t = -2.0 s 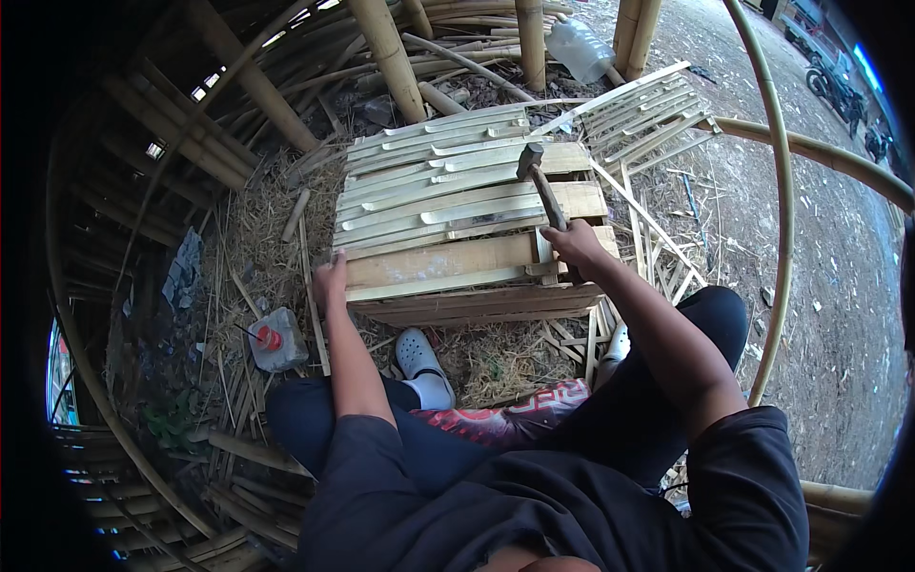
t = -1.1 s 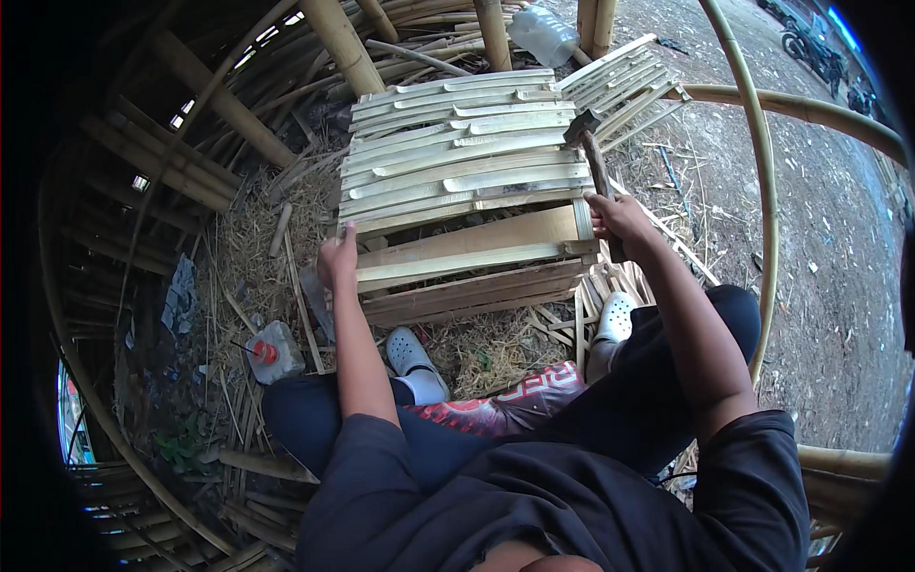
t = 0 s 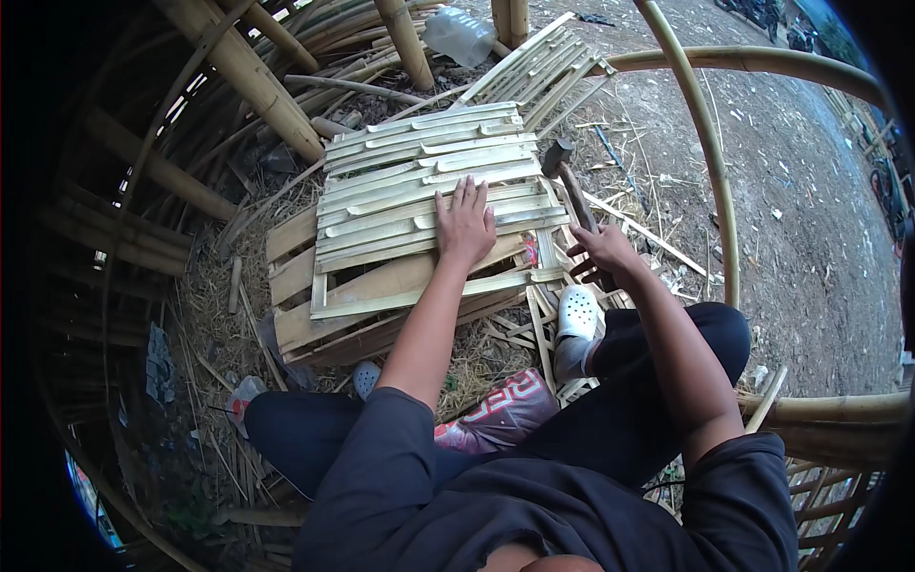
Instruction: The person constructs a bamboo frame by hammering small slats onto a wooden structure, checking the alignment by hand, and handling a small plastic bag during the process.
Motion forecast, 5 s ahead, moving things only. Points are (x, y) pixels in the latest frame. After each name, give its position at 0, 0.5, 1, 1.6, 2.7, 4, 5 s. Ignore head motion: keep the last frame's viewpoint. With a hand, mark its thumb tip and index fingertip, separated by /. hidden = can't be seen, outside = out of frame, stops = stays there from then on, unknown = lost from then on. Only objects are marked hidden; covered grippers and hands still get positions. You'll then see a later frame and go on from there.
hammer with wooden handle: (576, 197) (628, 207) (591, 195) (586, 245) (591, 225) (588, 238) (617, 188)
left hand: (493, 205)/(490, 175) (501, 203)/(495, 175) (501, 205)/(492, 181) (509, 212)/(504, 181) (505, 211)/(502, 180) (505, 213)/(502, 180) (561, 291)/(558, 221)
right hand: (577, 228)/(583, 246) (627, 250)/(651, 276) (619, 223)/(640, 259) (603, 271)/(622, 302) (606, 252)/(622, 289) (596, 267)/(610, 295) (604, 215)/(613, 249)

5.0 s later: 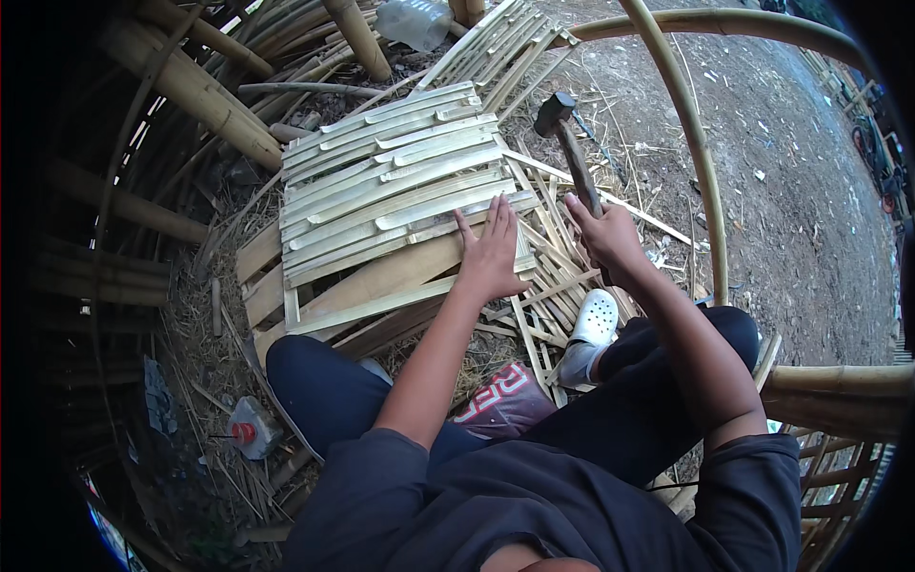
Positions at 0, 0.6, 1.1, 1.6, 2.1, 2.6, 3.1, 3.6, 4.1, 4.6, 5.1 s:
hammer with wooden handle: (578, 169) (595, 162) (593, 169) (561, 188) (545, 222) (577, 258) (568, 226) (550, 227) (555, 225) (554, 222) (544, 226)
left hand: (532, 282)/(519, 208) (499, 258)/(522, 235) (502, 288)/(507, 272) (443, 207)/(439, 176) stops
right hand: (566, 199)/(580, 234) (576, 174)/(595, 213) (575, 180)/(597, 225) (570, 203)/(588, 248) (560, 248)/(587, 282) (593, 286)/(611, 316) (587, 257)/(610, 290) (570, 251)/(592, 285) stops

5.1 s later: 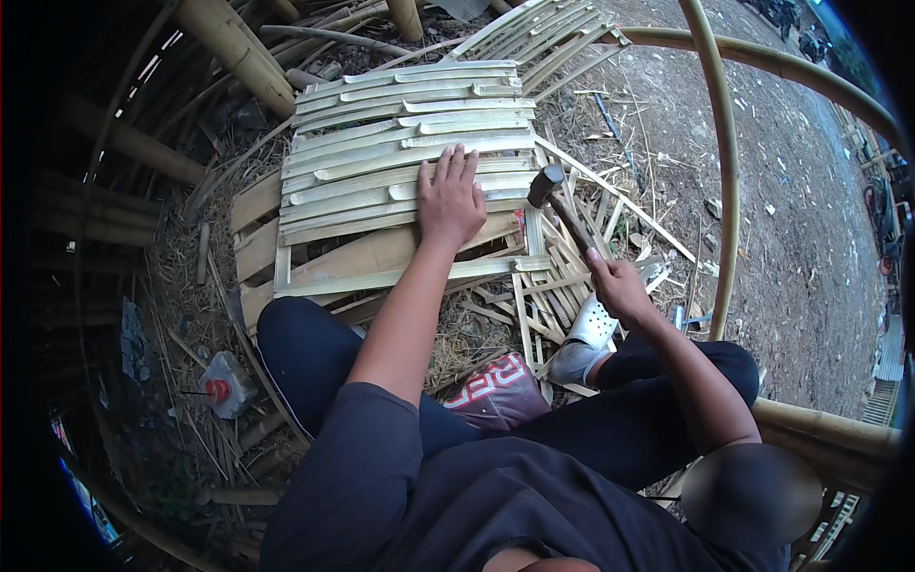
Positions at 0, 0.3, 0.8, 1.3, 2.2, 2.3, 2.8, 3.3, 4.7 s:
hammer with wooden handle: (570, 222) (609, 203) (588, 197) (570, 181) (598, 136) (594, 129) (593, 114) (588, 102) (520, 162)
bamboo slat panel: (410, 167) (410, 167) (410, 167) (408, 160) (411, 137) (405, 135) (398, 142) (383, 131) (362, 196)
left hand: (473, 185)/(472, 150) (474, 187)/(471, 150) (477, 184)/(474, 149) (462, 182)/(464, 147) (286, 191)/(277, 202) (276, 191)/(266, 202) (266, 195)/(265, 202) (236, 195)/(238, 204) (429, 223)/(452, 191)
right hand: (590, 250)/(601, 290) (613, 249)/(616, 277) (602, 229)/(606, 274) (547, 198)/(558, 224) (560, 138)/(555, 147) (551, 136)/(543, 140) (547, 141)/(543, 142) (532, 146)/(539, 143) (494, 207)/(499, 211)

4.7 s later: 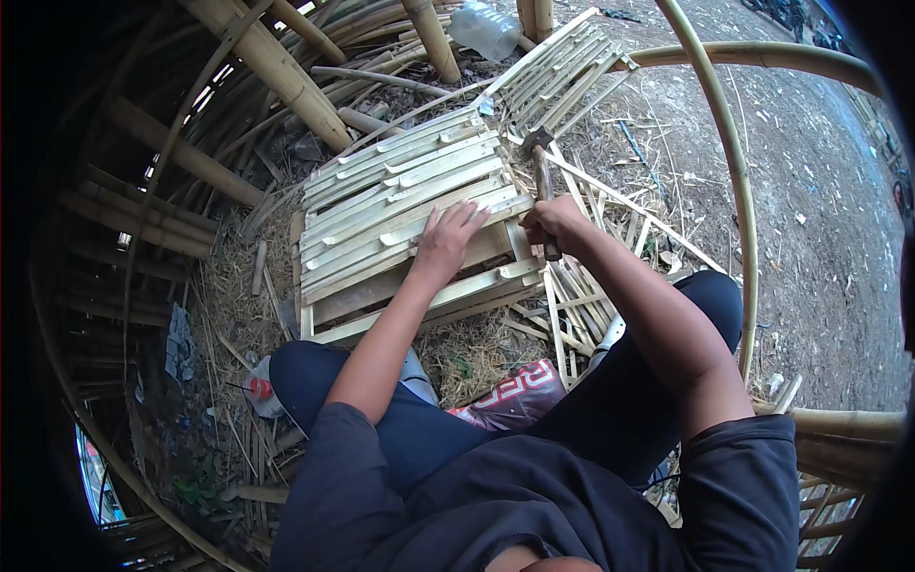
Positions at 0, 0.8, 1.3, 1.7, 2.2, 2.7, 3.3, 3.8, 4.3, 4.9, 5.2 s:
hammer with wooden handle: (543, 180) (539, 171) (581, 196) (574, 208) (561, 197) (552, 209) (554, 218) stops
left hand: (468, 235)/(486, 207) (491, 209)/(482, 175) (505, 213)/(468, 162) (508, 210)/(472, 163) (478, 200)/(477, 171) stops
right hand: (523, 221)/(528, 224) (521, 205)/(525, 210) (566, 231)/(568, 235) (576, 252)/(605, 267) (566, 233)/(591, 262) (560, 242)/(585, 266) (568, 246)/(593, 267) (563, 250)/(588, 268) (564, 248)/(591, 270) (570, 246)/(592, 263) (565, 249)/(594, 272)

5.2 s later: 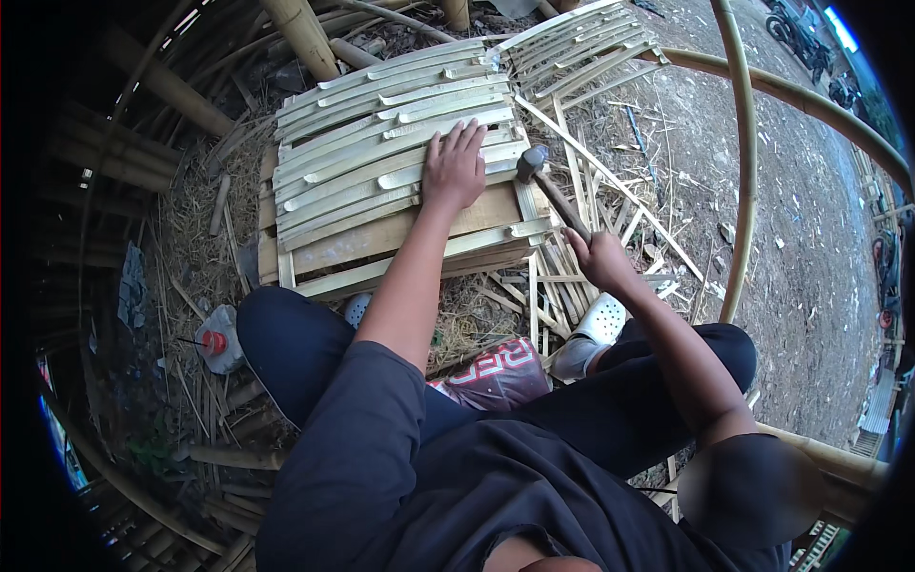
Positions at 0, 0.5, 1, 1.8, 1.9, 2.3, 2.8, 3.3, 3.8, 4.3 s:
hammer with wooden handle: (559, 202) (649, 168) (666, 161) (658, 156) (657, 152) (602, 143) (527, 190) (488, 193) (504, 201) (504, 201)
bamboo slat panel: (399, 153) (399, 153) (405, 153) (389, 107) (390, 104) (393, 106) (383, 99) (381, 110) (395, 115) (377, 126)
right hand: (566, 231)/(591, 259) (642, 172)/(651, 219) (640, 136)/(650, 178) (615, 131)/(626, 164) (614, 132)/(621, 165) (553, 153)/(554, 160) (506, 223)/(509, 240) (503, 223)/(507, 225) (491, 136)/(496, 139) (481, 133)/(479, 144)

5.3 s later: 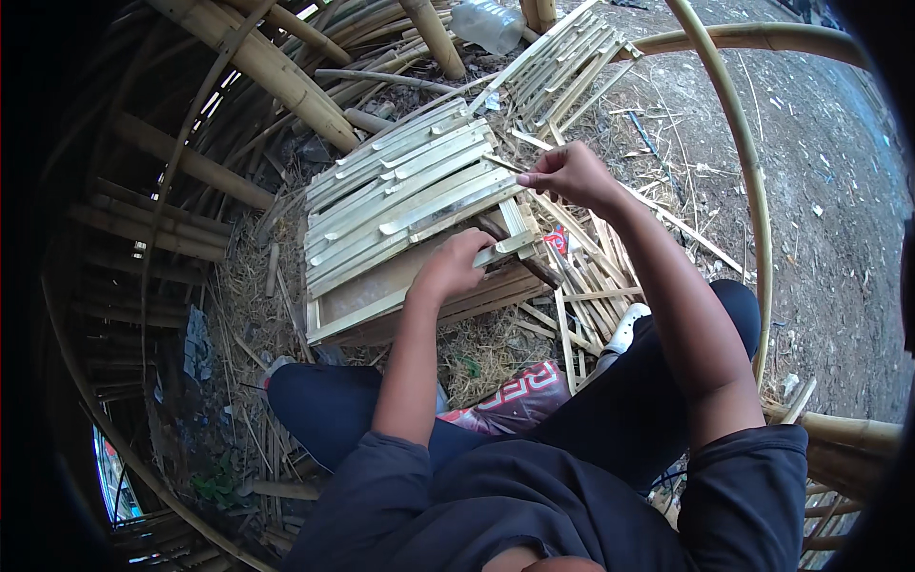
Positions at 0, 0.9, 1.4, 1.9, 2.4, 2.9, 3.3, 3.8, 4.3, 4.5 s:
bamboo slat panel: (413, 204) (404, 201) (404, 209) (401, 210) (395, 191) (316, 174) (313, 171) (404, 205) (410, 224) (410, 224)
left hand: (478, 267)/(489, 245) (376, 266)/(376, 235) (309, 282)/(296, 279) (317, 280)/(326, 285) (312, 275)/(321, 281) (314, 275)/(328, 284) (313, 273)/(326, 278) (313, 279)/(323, 292) (327, 284)/(330, 293) (332, 288)/(330, 295)
right hand: (517, 185)/(537, 190) (538, 188)/(553, 195) (521, 179)/(540, 186) (523, 183)/(538, 196) (481, 129)/(495, 145) (234, 229)/(279, 187) (226, 269)/(271, 219) (505, 166)/(516, 154) (535, 211)/(539, 207) (545, 202)/(553, 214)

